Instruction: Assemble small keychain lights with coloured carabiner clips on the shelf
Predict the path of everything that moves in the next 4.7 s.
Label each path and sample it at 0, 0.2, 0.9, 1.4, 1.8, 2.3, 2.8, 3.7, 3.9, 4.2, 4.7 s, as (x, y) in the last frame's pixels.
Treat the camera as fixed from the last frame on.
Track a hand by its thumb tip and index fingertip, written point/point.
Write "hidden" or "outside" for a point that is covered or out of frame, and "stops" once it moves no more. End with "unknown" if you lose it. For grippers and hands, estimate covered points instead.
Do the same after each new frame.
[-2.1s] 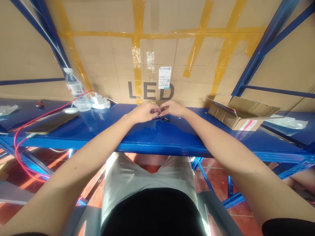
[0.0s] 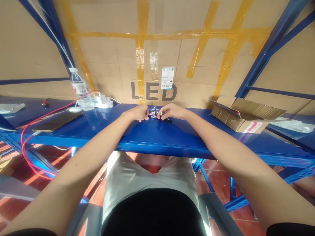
black keychain light: hidden hidden (158, 110) (157, 110) (156, 109) (155, 104) (154, 106) (155, 107) (157, 107) (157, 109) (156, 110)
left hand: (148, 121)/(146, 119) (147, 120)/(146, 119) (157, 111)/(158, 110) (161, 113)/(162, 113) (159, 111)/(160, 110) (159, 104)/(157, 105) (160, 109)/(160, 108) (161, 109)/(160, 109) (159, 108)/(154, 114) (157, 111)/(155, 114) (157, 113)/(154, 111)
right hand: (161, 120)/(158, 117) (161, 120)/(158, 117) (161, 119)/(159, 116) (161, 120)/(158, 116) (160, 118)/(157, 111) (161, 109)/(159, 103) (165, 114)/(163, 114) (161, 107)/(160, 108) (162, 108)/(161, 111) stops

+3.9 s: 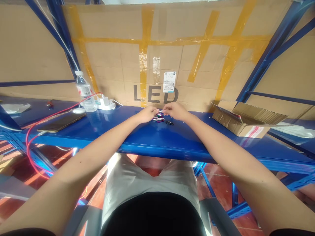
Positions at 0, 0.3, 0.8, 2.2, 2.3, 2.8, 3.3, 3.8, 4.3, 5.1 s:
left hand: (161, 111)/(156, 116) (159, 114)/(157, 117) (159, 115)/(156, 113) (159, 109)/(158, 113) (159, 109)/(159, 112) (157, 112)/(159, 114) (160, 110)/(161, 111) (159, 111)/(161, 112) (161, 110)/(160, 112) (158, 110)/(163, 111)

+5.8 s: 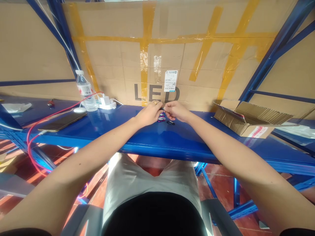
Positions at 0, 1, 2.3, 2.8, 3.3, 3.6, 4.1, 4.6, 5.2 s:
black carabiner clip with end cap: (171, 123) (171, 123) (171, 123) (171, 123) (170, 122) (168, 116) (168, 109) (166, 114) (166, 114)
right hand: (162, 110)/(166, 110) (164, 111)/(166, 109) (163, 109)/(166, 114) (162, 108)/(165, 113) (170, 127)/(172, 123) (168, 122)/(169, 120) (169, 111)/(167, 110) (168, 119)/(167, 120) (167, 116)/(167, 116)

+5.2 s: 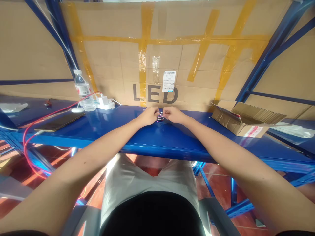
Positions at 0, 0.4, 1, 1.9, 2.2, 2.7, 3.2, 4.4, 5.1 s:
left hand: (158, 113)/(159, 116) (160, 110)/(159, 113) (158, 109)/(157, 112) (156, 112)/(156, 113) (157, 111)/(155, 114) (158, 112)/(155, 115) (155, 110)/(155, 111) (144, 92)/(163, 102) (147, 92)/(163, 104)
right hand: (165, 116)/(165, 116) (159, 110)/(161, 109) (161, 113)/(162, 112) (165, 114)/(166, 116) (165, 114)/(164, 117) (164, 112)/(162, 114) (166, 110)/(164, 112) (153, 114)/(152, 117) (153, 114)/(151, 117)

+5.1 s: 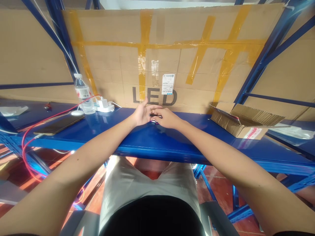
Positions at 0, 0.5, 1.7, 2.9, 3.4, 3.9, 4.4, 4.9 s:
right hand: (153, 117)/(151, 119) (153, 116)/(148, 115) (154, 115)/(148, 113) (154, 115)/(148, 112) (155, 115)/(149, 114) (156, 114)/(150, 113) (156, 114)/(152, 114) (158, 114)/(153, 115)

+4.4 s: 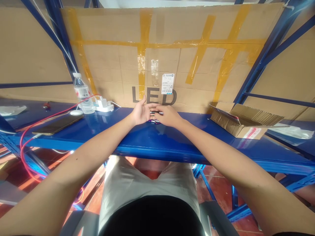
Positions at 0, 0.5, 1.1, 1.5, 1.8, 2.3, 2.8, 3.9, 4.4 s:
black keychain light: (156, 112) (156, 112) (156, 114) (155, 117) (154, 121) stops
black carabiner clip with end cap: (161, 113) (162, 113) hidden hidden hidden hidden hidden (160, 123) (160, 123)
left hand: (144, 94)/(160, 104) (144, 93)/(161, 104) (156, 109)/(158, 106) (152, 121)/(152, 118) (149, 124)/(148, 121) (147, 124)/(147, 122) (149, 123)/(148, 122) (148, 112)/(144, 114) (146, 122)/(149, 122)
right hand: (156, 114)/(151, 113) (157, 114)/(153, 114) (158, 115)/(161, 120) (157, 123)/(159, 120) (159, 124)/(162, 125) (161, 125)/(163, 125) (162, 124)/(161, 123) (170, 118)/(171, 119) (176, 105)/(177, 109)

